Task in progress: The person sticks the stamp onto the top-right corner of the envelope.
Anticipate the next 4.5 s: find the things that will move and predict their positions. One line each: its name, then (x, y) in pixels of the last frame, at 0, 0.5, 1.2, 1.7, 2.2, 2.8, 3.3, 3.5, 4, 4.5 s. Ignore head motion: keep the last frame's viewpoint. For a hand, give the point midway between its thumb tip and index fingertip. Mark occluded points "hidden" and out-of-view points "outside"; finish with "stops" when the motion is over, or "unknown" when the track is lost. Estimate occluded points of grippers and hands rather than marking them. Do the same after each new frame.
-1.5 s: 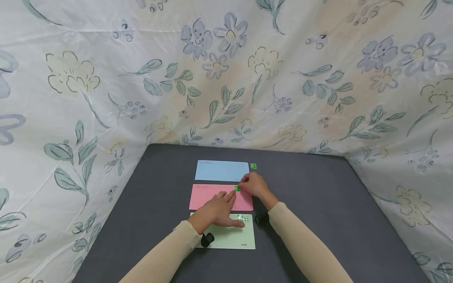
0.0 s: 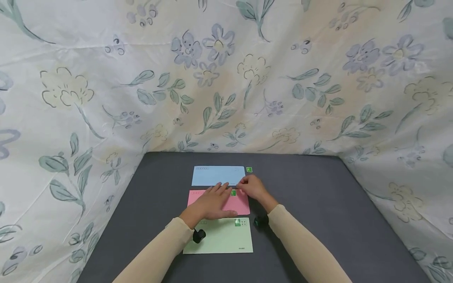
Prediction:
left hand: (236, 201) (234, 190) (233, 188) (233, 184) (229, 184) unknown
right hand: (239, 187) (239, 187) (239, 188) (241, 184) (248, 177) (255, 172) (256, 171) stops

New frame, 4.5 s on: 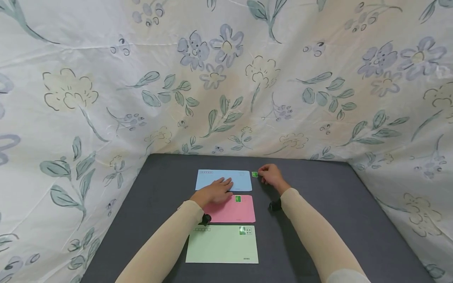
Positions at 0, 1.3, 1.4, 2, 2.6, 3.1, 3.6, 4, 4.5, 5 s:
small green stamp: (255, 175) (254, 174) (254, 174) (254, 174) (253, 174) (254, 175) (254, 175) (253, 175) (250, 175) (244, 174)
right hand: (261, 173) (260, 172) (259, 172) (260, 172) (259, 172) (259, 173) (259, 173) (258, 173) (255, 172) (250, 172)

